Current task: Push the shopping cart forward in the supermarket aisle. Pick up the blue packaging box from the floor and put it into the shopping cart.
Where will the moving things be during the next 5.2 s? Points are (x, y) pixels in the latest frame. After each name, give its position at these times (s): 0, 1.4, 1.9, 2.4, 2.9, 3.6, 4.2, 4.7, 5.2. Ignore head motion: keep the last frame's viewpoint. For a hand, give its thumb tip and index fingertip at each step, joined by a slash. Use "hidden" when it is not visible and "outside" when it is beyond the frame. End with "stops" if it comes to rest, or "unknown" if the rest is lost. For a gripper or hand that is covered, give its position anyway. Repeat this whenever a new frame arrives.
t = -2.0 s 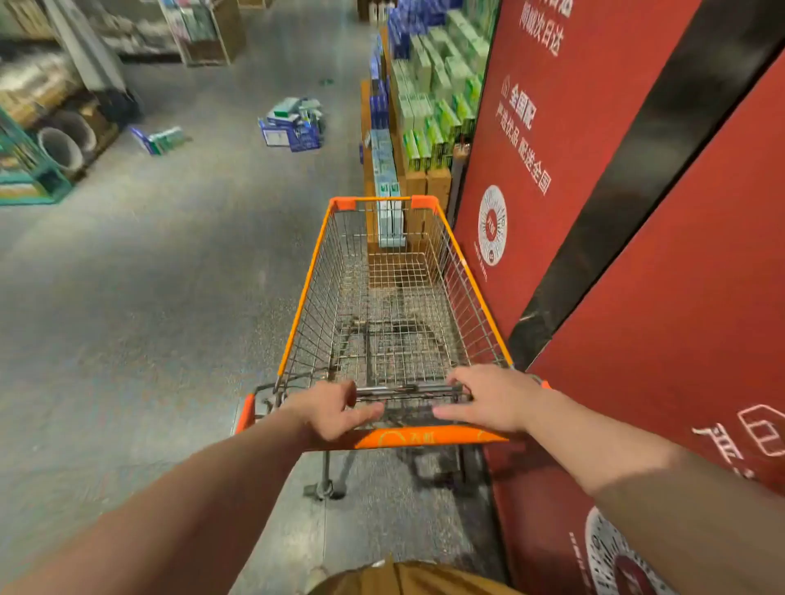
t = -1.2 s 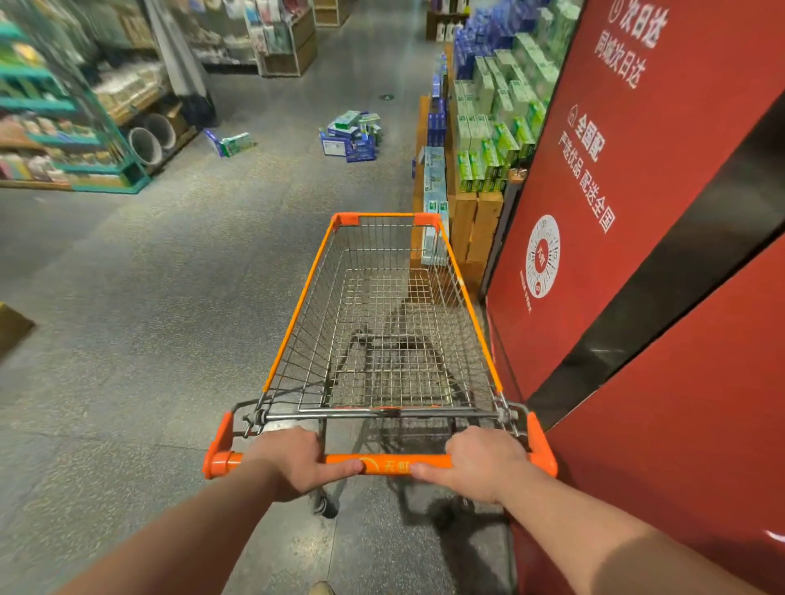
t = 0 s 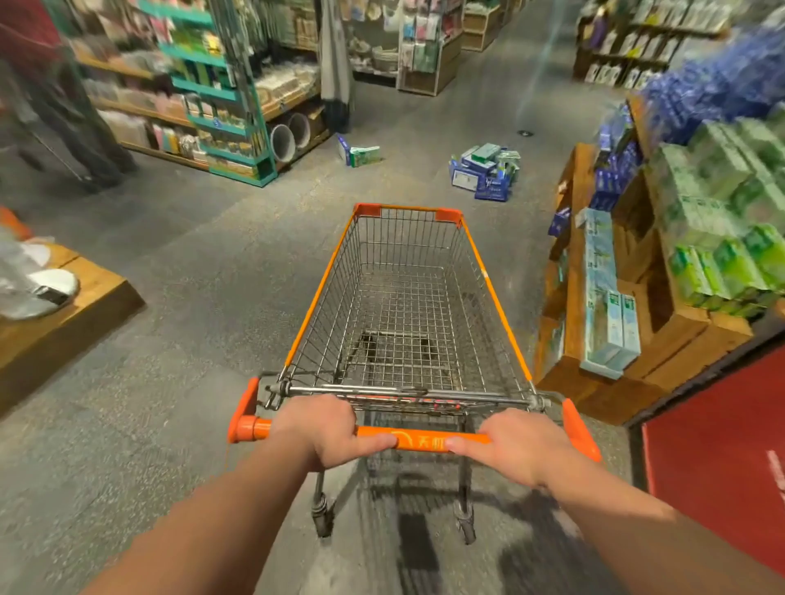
orange-trimmed wire shopping cart: (408, 325) (377, 139) (375, 119) stops
left hand: (395, 443)/(330, 440) (349, 123)/(327, 134) (348, 95)/(327, 105) (338, 84)/(319, 96) (334, 84)/(317, 93) (400, 63)/(396, 70) (468, 72)/(464, 74) (489, 78)/(483, 85) (484, 120)/(482, 120)
right hand: (444, 447)/(497, 457) (365, 124)/(389, 141) (360, 93)/(381, 115) (349, 83)/(369, 97) (348, 86)/(366, 98) (404, 65)/(413, 74) (486, 66)/(495, 70) (505, 82)/(509, 84) (499, 123)/(501, 124)

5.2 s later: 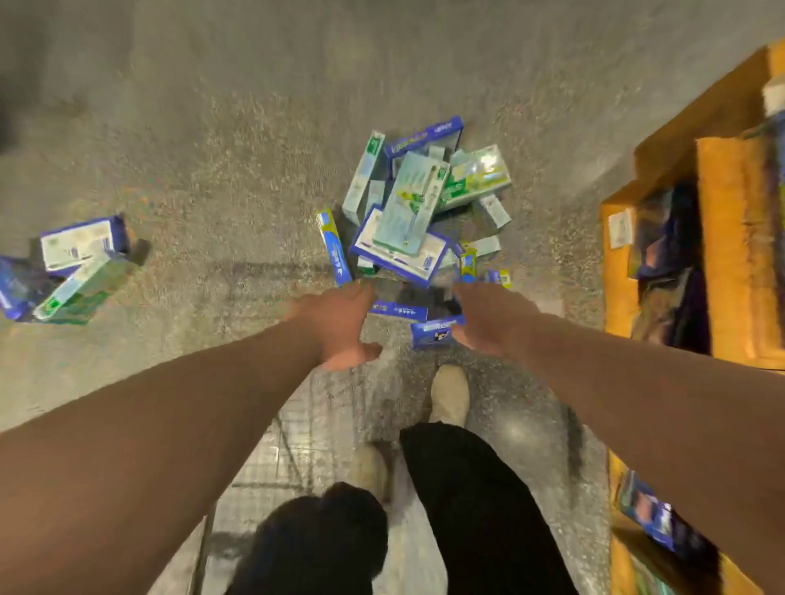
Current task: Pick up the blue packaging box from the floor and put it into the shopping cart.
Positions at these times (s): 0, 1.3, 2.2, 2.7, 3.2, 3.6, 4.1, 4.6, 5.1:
pair of blue toothpaste boxes: (417, 321) (406, 309) (398, 313) (319, 238) hidden hidden outside outside outside
left hand: (382, 348)/(372, 293) (389, 319)/(384, 293) (375, 319)/(379, 294) (273, 253)/(276, 210) unknown
right hand: (453, 325)/(461, 308) (415, 322)/(409, 285) (405, 320)/(400, 289) (333, 239)/(316, 192) unknown

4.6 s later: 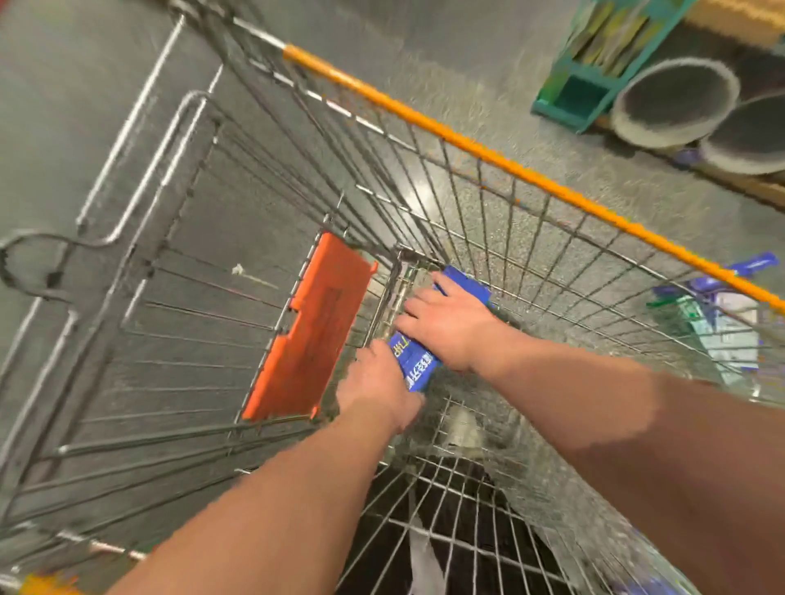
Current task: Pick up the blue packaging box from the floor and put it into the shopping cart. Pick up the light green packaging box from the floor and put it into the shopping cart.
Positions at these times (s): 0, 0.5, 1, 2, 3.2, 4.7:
pair of blue toothpaste boxes: (426, 343) (382, 335) (386, 308) hidden hidden hidden
left hand: (424, 398)/(384, 357) (394, 375)/(349, 352) (414, 345)/(374, 303) unknown
right hand: (436, 338)/(405, 319) (400, 329)/(354, 307) (438, 317)/(406, 262) unknown

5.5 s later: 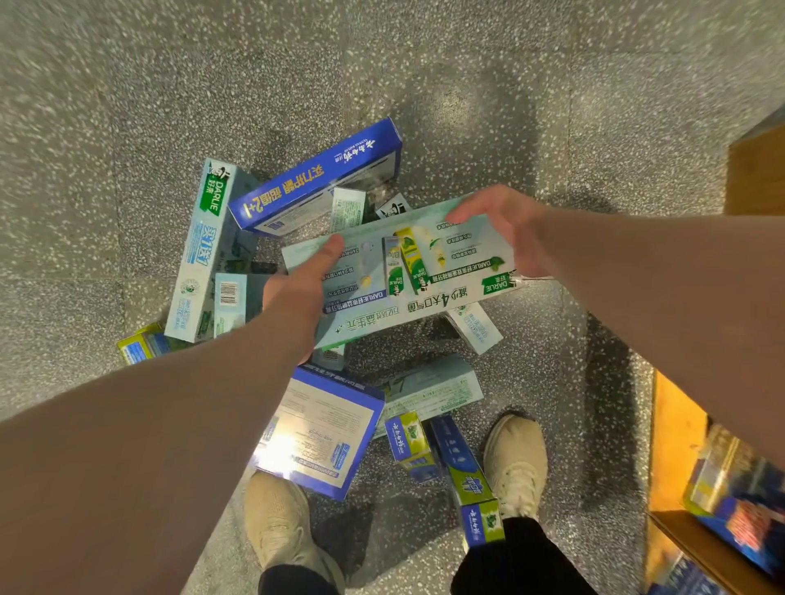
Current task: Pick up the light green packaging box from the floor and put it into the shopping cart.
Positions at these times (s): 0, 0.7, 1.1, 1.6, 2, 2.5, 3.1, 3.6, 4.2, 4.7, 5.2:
pair of light green toothpaste boxes: (402, 270) (403, 307) (367, 314) (258, 369) hidden hidden hidden hidden hidden outside outside
left hand: (350, 229)/(324, 266) (329, 353)/(291, 253) (263, 400)/(268, 250) (91, 527)/(71, 322) unknown
right hand: (444, 228)/(447, 227) (507, 318)/(483, 240) (476, 368)/(445, 226) (379, 440)/(329, 304) unknown

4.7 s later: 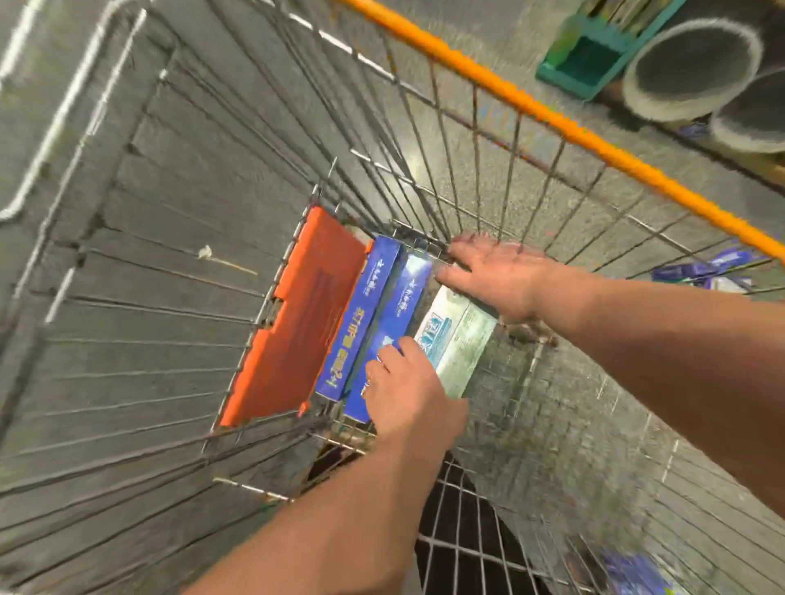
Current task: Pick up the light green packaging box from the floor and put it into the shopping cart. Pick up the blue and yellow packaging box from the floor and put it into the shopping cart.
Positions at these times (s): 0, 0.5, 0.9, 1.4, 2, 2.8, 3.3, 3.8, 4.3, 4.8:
pair of light green toothpaste boxes: (449, 343) (439, 349) (419, 347) (427, 345) (407, 421) stops
left hand: (465, 408)/(407, 360) (463, 402)/(400, 362) (436, 421)/(387, 389) (435, 392)/(382, 355) outside unknown
right hand: (504, 303)/(441, 266) (500, 299)/(424, 277) (445, 302)/(414, 262) (498, 323)/(455, 260) unknown

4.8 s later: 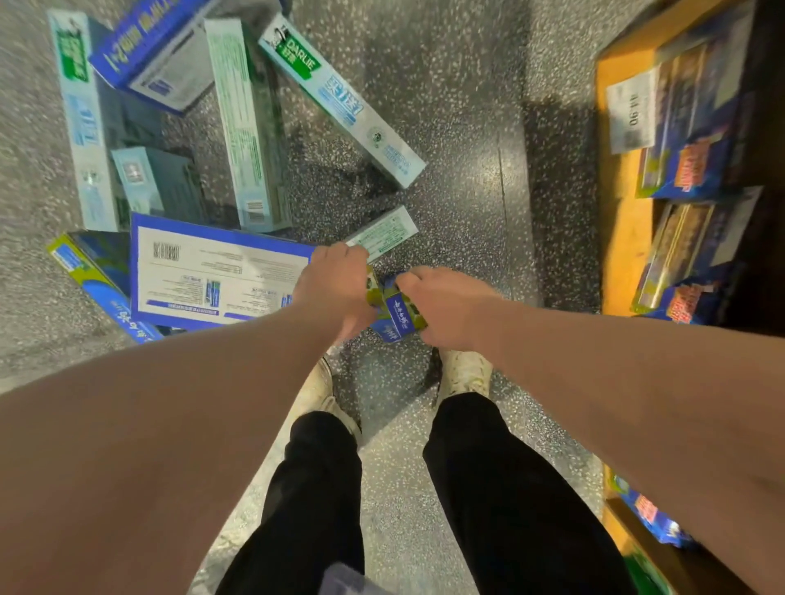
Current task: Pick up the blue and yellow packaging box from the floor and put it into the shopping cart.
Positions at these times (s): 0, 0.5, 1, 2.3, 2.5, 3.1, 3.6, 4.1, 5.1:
pair of blue and yellow toothpaste boxes: (395, 307) (405, 316) (401, 319) hidden hidden hidden hidden outside outside
left hand: (371, 307)/(359, 262) (402, 343)/(394, 294) (400, 344)/(388, 323) unknown
right hand: (426, 326)/(406, 288) (423, 332)/(410, 295) (418, 348)/(395, 285) unknown

